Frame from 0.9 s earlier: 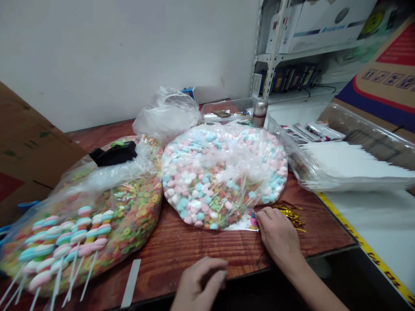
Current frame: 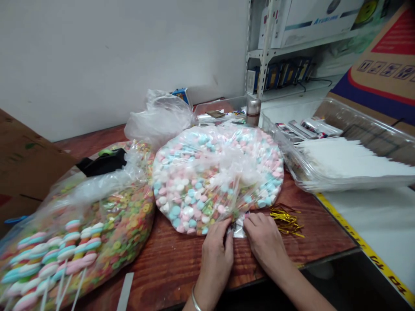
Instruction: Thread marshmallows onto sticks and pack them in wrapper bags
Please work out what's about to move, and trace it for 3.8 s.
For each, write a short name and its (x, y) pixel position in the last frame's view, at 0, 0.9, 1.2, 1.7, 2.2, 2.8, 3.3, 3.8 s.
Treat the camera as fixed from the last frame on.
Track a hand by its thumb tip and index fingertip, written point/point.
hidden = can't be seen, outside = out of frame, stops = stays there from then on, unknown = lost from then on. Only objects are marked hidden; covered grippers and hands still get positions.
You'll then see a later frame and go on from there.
clear printed wrapper bag: (239, 226) (241, 226) (238, 228) (239, 229) (256, 230) (216, 239) (207, 246) outside
left hand: (231, 233)/(234, 219) (234, 243)/(241, 238) (232, 244)/(241, 238) (231, 247)/(240, 242) (249, 233)/(258, 224) (198, 233)/(205, 242) (192, 241)/(198, 240) outside
right hand: (247, 225)/(244, 224) (253, 227)/(251, 218) (249, 226)/(246, 221) (248, 220)/(247, 224) (272, 239)/(265, 222) (249, 248)/(233, 243) (214, 262)/(204, 250) (139, 303)/(139, 287)

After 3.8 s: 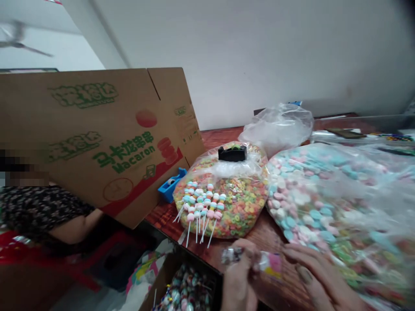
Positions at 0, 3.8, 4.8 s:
clear printed wrapper bag: (253, 260) (395, 277) outside
left hand: (251, 248)/(254, 259) outside outside
right hand: (296, 271)/(284, 257) outside outside

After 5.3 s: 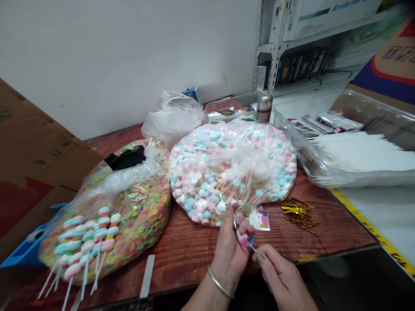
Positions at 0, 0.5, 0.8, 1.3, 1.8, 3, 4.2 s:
clear printed wrapper bag: (237, 227) (236, 218) (237, 211) (251, 214) (245, 210) (267, 210) (252, 202)
pastel marshmallow skewer: (241, 233) (237, 219) (238, 212) (251, 216) (246, 213) (266, 211) (252, 204)
left hand: (231, 205)/(237, 206) (253, 222)/(266, 225) (254, 224)/(266, 219) (257, 227)/(260, 227) (260, 231)/(261, 236) (248, 227)/(254, 227) (248, 218)/(252, 221)
right hand: (258, 258)/(257, 271) (255, 239)/(247, 237) (261, 233)/(259, 245) (260, 237)/(257, 242) (301, 241)/(294, 243) (264, 224)/(264, 230) (253, 223)/(255, 226)

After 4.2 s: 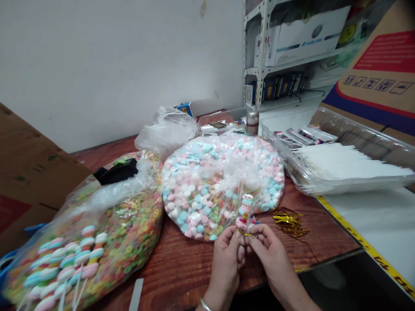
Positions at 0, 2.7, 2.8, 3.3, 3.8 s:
clear printed wrapper bag: hidden (244, 233) (244, 232) (256, 233) (231, 235)
left hand: (242, 229)/(246, 233) (226, 277)/(227, 275) (249, 268)/(255, 267) (251, 230)/(248, 227) (219, 225)/(223, 234)
right hand: (246, 235)/(249, 238) (260, 227)/(253, 222) (263, 229)/(255, 223) (269, 236)/(267, 233) (265, 253)/(255, 234)

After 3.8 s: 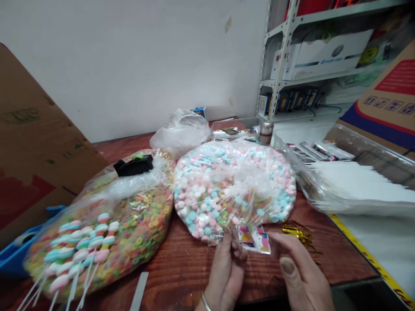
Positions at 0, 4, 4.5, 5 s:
clear printed wrapper bag: (241, 238) (214, 234) (224, 235) (228, 231)
left hand: (229, 227)/(232, 238) (220, 224)/(221, 228) (227, 225)/(227, 229) (231, 225)/(234, 229)

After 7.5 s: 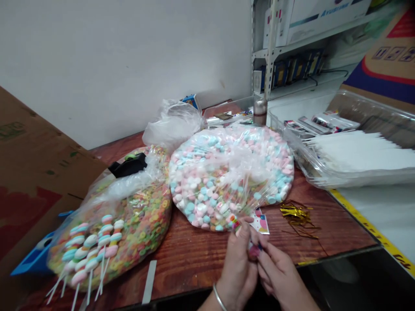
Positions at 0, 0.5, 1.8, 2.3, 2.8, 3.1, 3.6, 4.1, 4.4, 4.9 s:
clear printed wrapper bag: (241, 233) (236, 216) (231, 218) (243, 218) (260, 229) (259, 224) (247, 210) (248, 211) (252, 213) (250, 229)
pink, green and white marshmallow skewer: (243, 235) (237, 218) (232, 220) (243, 220) (259, 230) (258, 225) (247, 212) (248, 213) (251, 215) (250, 232)
gold twist tie: hidden hidden hidden hidden hidden (247, 240) (245, 232) (241, 233) (243, 234) (252, 252)
right hand: (256, 249)/(252, 257) (260, 236)/(256, 241) (323, 245)/(324, 246) (279, 246)/(281, 256) (251, 248)/(252, 259) (249, 248)/(250, 256) (248, 232)/(249, 235) (243, 236)/(242, 242) (242, 231)/(242, 235) (255, 252)/(259, 262)

